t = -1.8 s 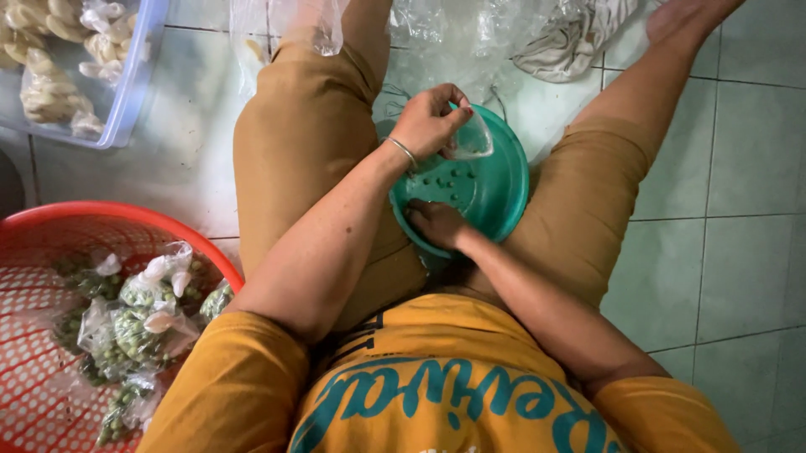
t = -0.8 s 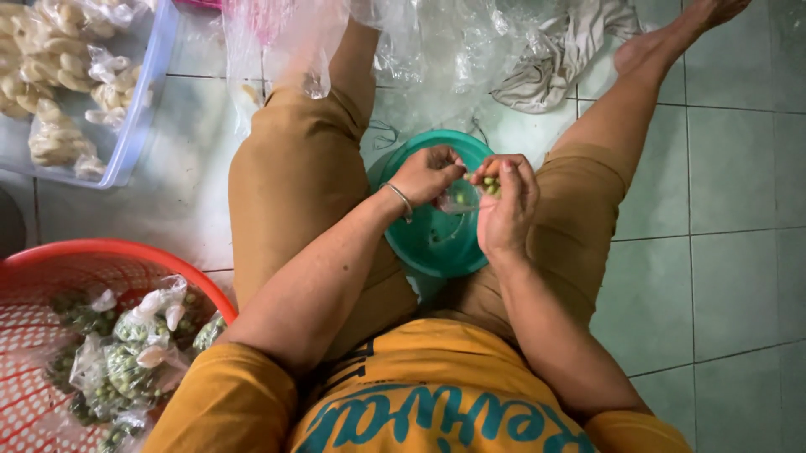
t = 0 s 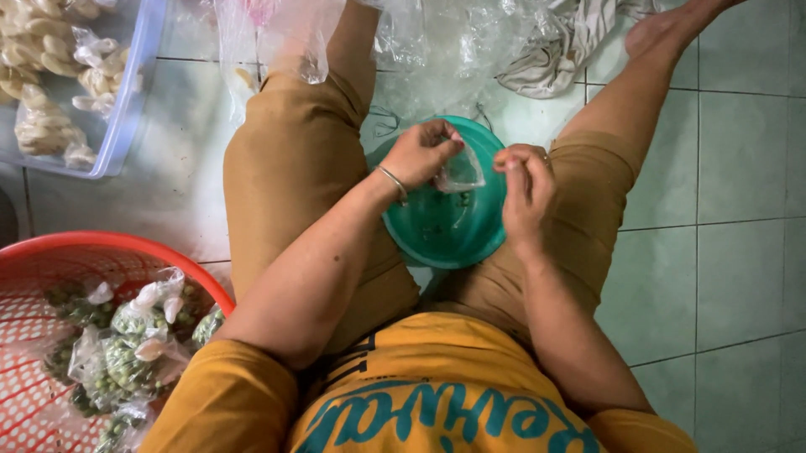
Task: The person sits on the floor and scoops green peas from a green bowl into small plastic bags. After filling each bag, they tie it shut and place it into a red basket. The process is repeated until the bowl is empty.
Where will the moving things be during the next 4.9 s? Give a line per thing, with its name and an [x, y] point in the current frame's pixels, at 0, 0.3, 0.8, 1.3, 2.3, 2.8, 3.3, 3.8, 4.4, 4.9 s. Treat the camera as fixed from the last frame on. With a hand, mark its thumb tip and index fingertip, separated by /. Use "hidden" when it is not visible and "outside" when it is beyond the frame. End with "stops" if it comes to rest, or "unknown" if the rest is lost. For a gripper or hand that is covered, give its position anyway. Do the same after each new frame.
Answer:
small clear plastic bag: [460, 170] [454, 153] [452, 148] [453, 161] [452, 147] [452, 146] [454, 157] [454, 163] [448, 148] [451, 153]
left hand: [460, 144]/[461, 144] [448, 127]/[452, 124] [447, 122]/[450, 120] [451, 136]/[453, 136] [448, 115]/[449, 122] [448, 114]/[448, 122] [450, 134]/[452, 132] [453, 134]/[455, 133] [444, 114]/[443, 122] [448, 122]/[447, 130]
right hand: [508, 158]/[495, 164] [454, 193]/[468, 162] [389, 217]/[393, 215] [427, 254]/[424, 245] [440, 188]/[437, 171] [413, 230]/[398, 228] [441, 257]/[431, 243] [479, 169]/[465, 151] [428, 184]/[413, 176] [405, 241]/[411, 244]

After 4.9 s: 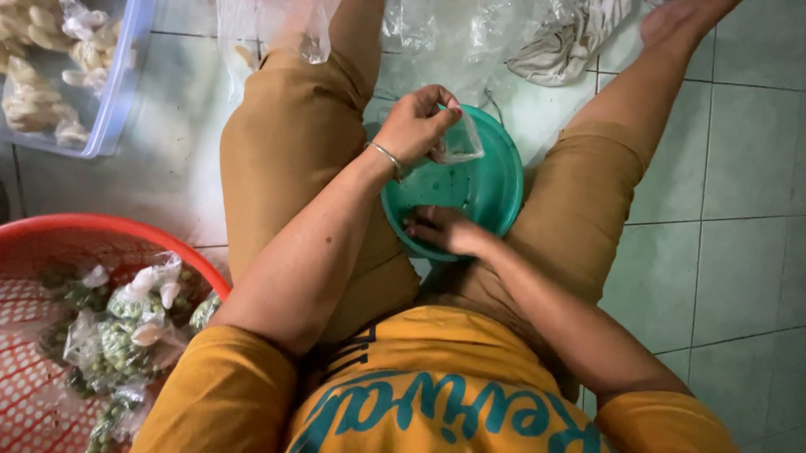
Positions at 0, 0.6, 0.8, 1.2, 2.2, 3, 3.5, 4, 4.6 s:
small clear plastic bag: [460, 140] [462, 148] [450, 155] [460, 139] [456, 151] [459, 148] [457, 148] [458, 146] [487, 146]
left hand: [458, 106]/[456, 115] [462, 119]/[464, 119] [463, 120]/[464, 120] [460, 106]/[459, 113] [465, 119]/[462, 125] [460, 115]/[458, 124] [459, 115]/[455, 124] [459, 115]/[457, 121] [496, 192]/[483, 74]
right hand: [408, 229]/[414, 233] [461, 220]/[455, 200] [466, 171]/[455, 158] [453, 180]/[454, 181] [474, 160]/[463, 145] [448, 213]/[443, 205] [475, 187]/[461, 189] [435, 205]/[431, 207] [471, 165]/[484, 157]

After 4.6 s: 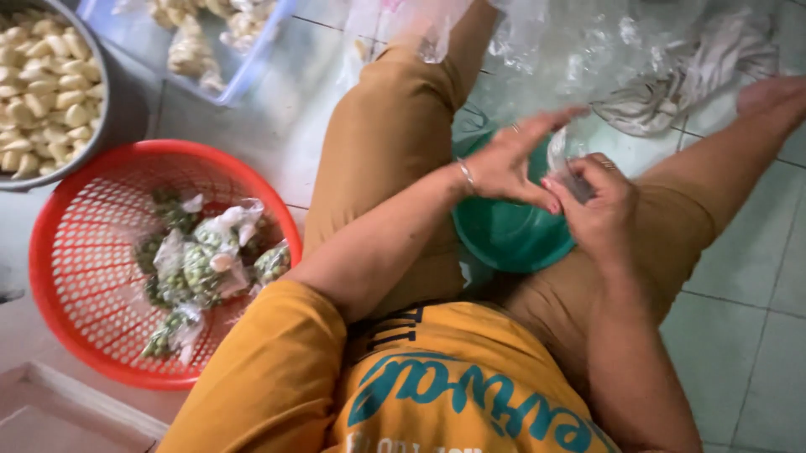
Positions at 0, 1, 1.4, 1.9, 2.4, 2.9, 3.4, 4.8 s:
small clear plastic bag: [567, 170] [562, 174] [555, 173] [539, 201] [526, 187] [531, 191] [536, 195] [524, 192]
left hand: [568, 212]/[582, 102] [540, 212]/[524, 215] [558, 228]/[580, 176] [541, 208]/[540, 203] [522, 185]/[496, 195] [509, 190]/[500, 187] [530, 189]/[535, 181] [515, 181]/[507, 174]
right hand: [546, 184]/[562, 180] [568, 203]/[625, 149] [573, 177]/[577, 189] [547, 224]/[562, 247] [530, 196]/[539, 203] [558, 204]/[562, 200] [562, 189]/[565, 182] [524, 196]/[525, 186]

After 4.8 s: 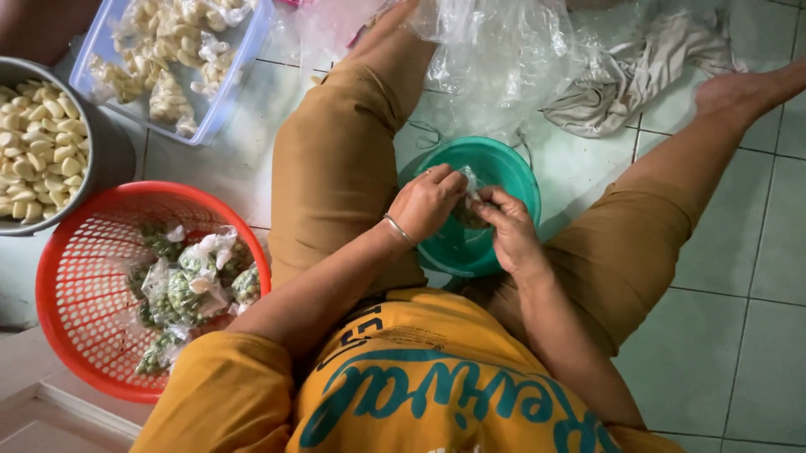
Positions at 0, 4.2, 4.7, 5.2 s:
pale blue plastic tray: [173, 53] [220, 70] outside outside
pile of bagged green peas: [191, 287] [225, 45] outside outside
left hand: [463, 192]/[454, 186] [221, 141]/[178, 141] [188, 118]/[140, 113] outside

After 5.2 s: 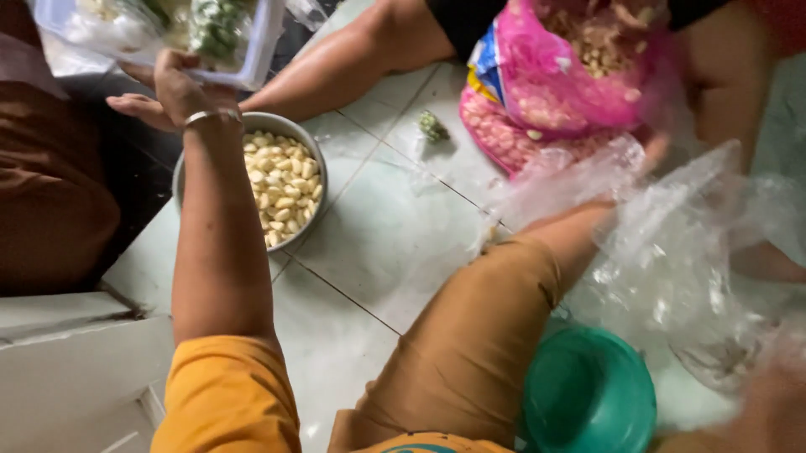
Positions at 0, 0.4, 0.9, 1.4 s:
pale blue plastic tray: [164, 25] [93, 26] [148, 36] hidden
pile of bagged green peas: [183, 25] [105, 18] [154, 21] hidden
left hand: [173, 58]/[115, 83] [127, 21]/[123, 44] [155, 27]/[141, 56] [459, 141]/[457, 124]

